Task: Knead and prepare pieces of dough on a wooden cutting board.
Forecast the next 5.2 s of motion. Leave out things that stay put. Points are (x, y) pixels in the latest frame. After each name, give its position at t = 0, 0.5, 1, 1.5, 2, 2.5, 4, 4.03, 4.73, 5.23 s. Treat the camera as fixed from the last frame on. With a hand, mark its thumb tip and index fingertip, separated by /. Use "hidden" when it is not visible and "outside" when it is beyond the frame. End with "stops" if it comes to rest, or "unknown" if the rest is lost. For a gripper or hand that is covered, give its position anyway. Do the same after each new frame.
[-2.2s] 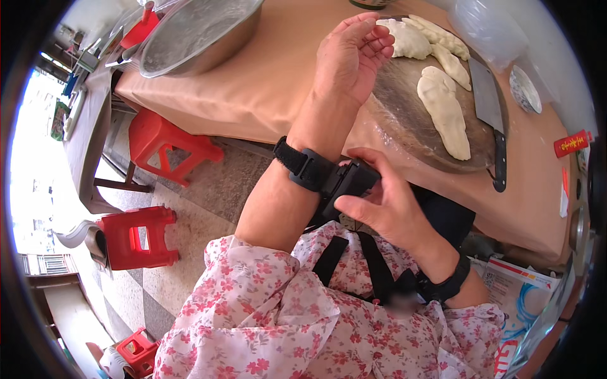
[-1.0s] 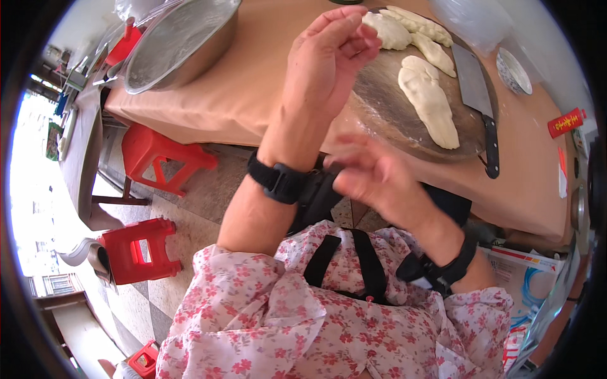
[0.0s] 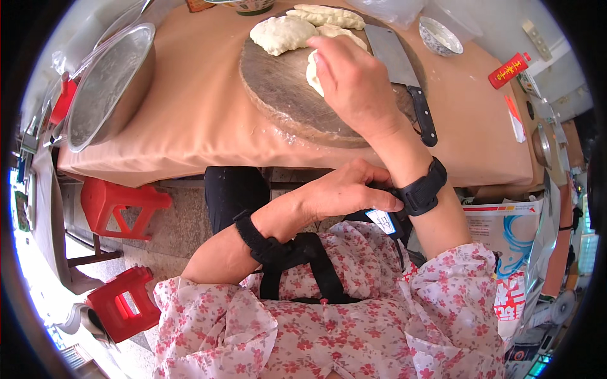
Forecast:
cleaver with black handle: (403, 76) (403, 76) (403, 76) (403, 76) (403, 76) (403, 76) (403, 76) (396, 67) (437, 87) (413, 83)
large oblong piece of dough: (316, 76) (316, 76) (316, 76) (316, 76) (316, 76) (316, 76) (345, 101) (347, 101) (341, 92) (338, 88)
left hand: (398, 210)/(403, 201) (385, 170)/(376, 139) (365, 171)/(369, 139) (351, 172)/(355, 145) (340, 174)/(346, 149) (330, 135)/(337, 111) (333, 122)/(335, 90) (334, 122)/(336, 89) (327, 116)/(338, 90) (331, 123)/(347, 97)
right hand: (318, 60)/(316, 48) (326, 54)/(315, 45) (257, 222)/(251, 219) (256, 222)/(249, 222) (272, 233)/(265, 231) (346, 134)/(328, 110) (397, 94)/(404, 80) (405, 98)/(412, 86) (448, 136)/(459, 113) (439, 122)/(438, 116)

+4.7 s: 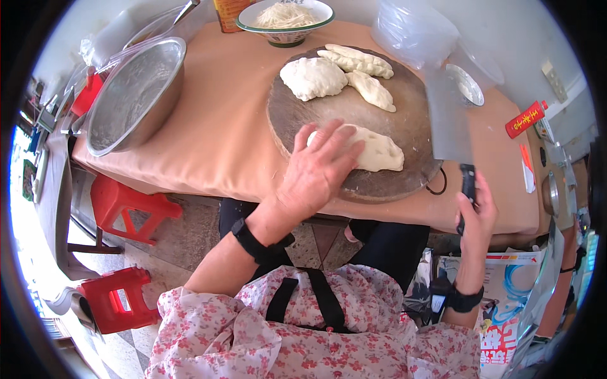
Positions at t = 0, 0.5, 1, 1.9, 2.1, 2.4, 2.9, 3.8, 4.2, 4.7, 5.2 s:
cleaver with black handle: (454, 144) (434, 143) (411, 154) (402, 130) (411, 155) (385, 148) (371, 121) (316, 119) (404, 147) (343, 136) (379, 130)
large oblong piece of dough: (367, 149) (365, 145) (363, 145) (360, 145) (362, 149) (359, 144) (359, 141) (333, 131) (348, 141) (348, 136) (345, 147)
left hand: (350, 166)/(363, 143) (352, 173)/(371, 152) (363, 179)/(372, 158) (364, 181)/(373, 163) (365, 181)/(374, 163) (365, 183)/(374, 166) (362, 178)/(371, 162) (357, 185)/(364, 167) (359, 175)/(363, 160) (356, 181)/(361, 167) (344, 177)/(355, 157)
right hand: (458, 193)/(472, 170) (452, 183)/(452, 177) (444, 177)/(444, 167) (436, 156)/(438, 148) (449, 178)/(452, 170) (418, 164)/(419, 157) (408, 146)/(416, 142) (354, 136)/(365, 134) (435, 178)/(444, 176) (378, 158)/(388, 157) (410, 160)/(419, 158)

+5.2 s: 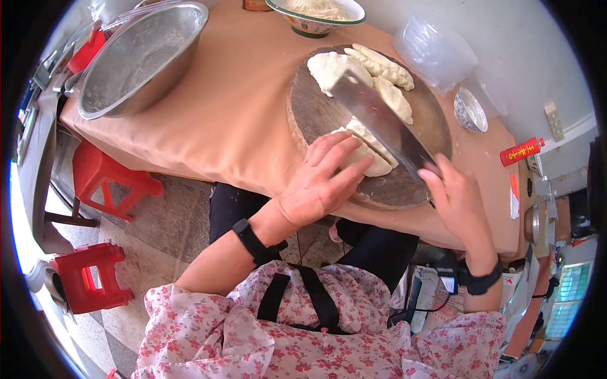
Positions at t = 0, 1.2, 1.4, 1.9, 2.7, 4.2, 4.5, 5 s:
cleaver with black handle: (398, 139) (409, 146) (410, 181) (328, 113) (385, 166) (319, 126) (426, 132) (449, 164)
large oblong piece of dough: (366, 150) (364, 145) (362, 147) (350, 142) (379, 141) (389, 133) (372, 148) (392, 146)
left hand: (355, 179)/(372, 162) (349, 176)/(363, 156) (349, 177)/(359, 160) (349, 179)/(360, 164) (347, 179)/(355, 164) (344, 176)/(352, 165) (341, 173)/(352, 163) (359, 177)/(372, 171)
right hand: (424, 173)/(430, 173) (432, 183)/(438, 181) (435, 211)/(443, 211) (360, 140)/(374, 139) (408, 195)/(421, 197) (352, 151)/(364, 151) (440, 169)/(447, 177) (460, 191)/(464, 192)

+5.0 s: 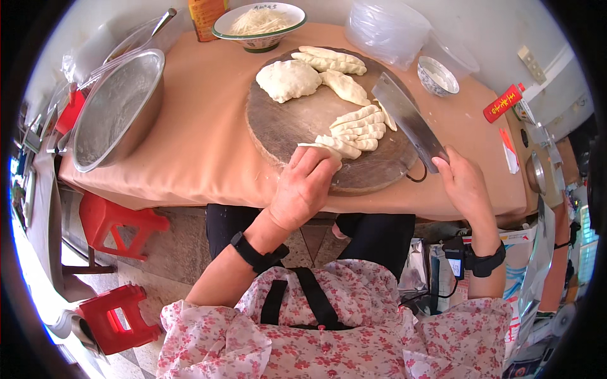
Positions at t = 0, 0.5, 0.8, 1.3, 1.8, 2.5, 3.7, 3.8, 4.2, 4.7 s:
cleaver with black handle: (419, 135) (417, 139) (422, 141) (406, 159) (389, 145) (341, 113) (326, 109) (319, 109) (380, 132) (358, 136)
large oblong piece of dough: (351, 134) (358, 132) (349, 131) (325, 136) (315, 135) (315, 137) (309, 134) (310, 132) (313, 131) (303, 130)
left hand: (328, 171)/(336, 163) (364, 156)/(363, 119) (340, 149)/(353, 133) (308, 151)/(330, 130) (340, 163)/(336, 131) (344, 166)/(339, 132) (339, 163)/(334, 142) (336, 163)/(333, 142) (331, 158)/(325, 141) (329, 158)/(329, 145)
right hand: (437, 159)/(443, 160) (436, 163)/(442, 165) (440, 166)/(446, 169) (430, 184)/(439, 186) (419, 170)/(432, 173) (370, 133)/(382, 132) (352, 127)/(366, 128) (347, 128)/(361, 129) (409, 162)/(420, 165) (383, 157)/(397, 158)

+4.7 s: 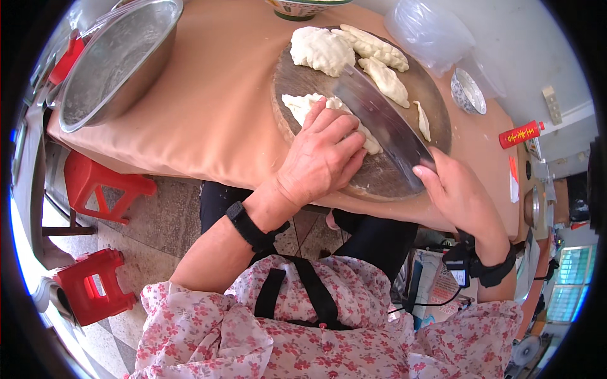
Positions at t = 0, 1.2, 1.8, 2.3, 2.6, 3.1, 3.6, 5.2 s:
cleaver with black handle: (395, 137) (365, 150) (357, 114) (367, 260) (326, 189) (300, 101) (487, 176) (493, 166)
large oblong piece of dough: (336, 116) (330, 116) (332, 112) (340, 113) (331, 114) (328, 111) (346, 110) (372, 138)
left hand: (358, 153)/(361, 139) (347, 139)/(346, 124) (346, 139)/(345, 125) (337, 130)/(333, 115) (327, 123)/(321, 110) (333, 129)/(334, 115) (327, 124)/(327, 110) (375, 161)/(388, 111)
right hand: (417, 166)/(428, 169) (408, 170)/(420, 176) (372, 126)/(386, 135) (418, 159)/(433, 167) (411, 161)/(428, 168) (380, 132)/(398, 139) (416, 144)/(425, 153) (457, 148)/(452, 153)

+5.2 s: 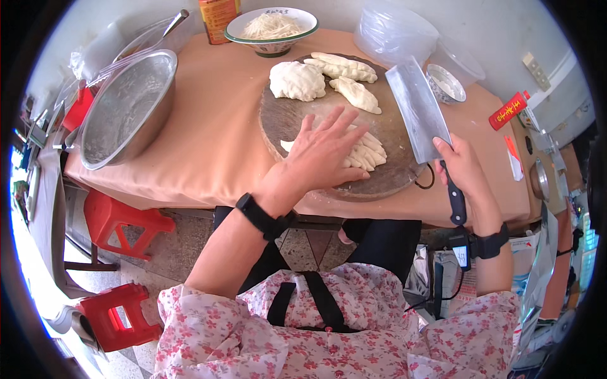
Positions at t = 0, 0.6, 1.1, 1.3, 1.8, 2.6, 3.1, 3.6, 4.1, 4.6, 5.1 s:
cleaver with black handle: (429, 135) (427, 137) (414, 132) stops
large oblong piece of dough: (351, 149) (338, 125) (335, 127) (331, 129) (321, 135) (342, 171) (352, 125) (337, 161) (336, 136) (337, 162) (334, 142)
left hand: (359, 169)/(361, 121) (348, 149)/(334, 108) (334, 155)/(330, 108) (318, 161)/(314, 113) (313, 158)/(314, 116) (314, 190)/(335, 154) (307, 138)/(348, 106) (343, 182)/(339, 134) (350, 149)/(334, 112) (343, 177)/(336, 140) (337, 152)/(334, 116)
right hand: (435, 139)/(434, 145) (421, 141)/(423, 148) (421, 151)/(431, 135) (396, 162)/(400, 135) (333, 134)/(337, 110) (344, 190)/(357, 152) (353, 155)/(374, 108) (338, 177)/(344, 143) (343, 146)/(346, 119) (339, 174)/(348, 141) (343, 147)/(351, 114)

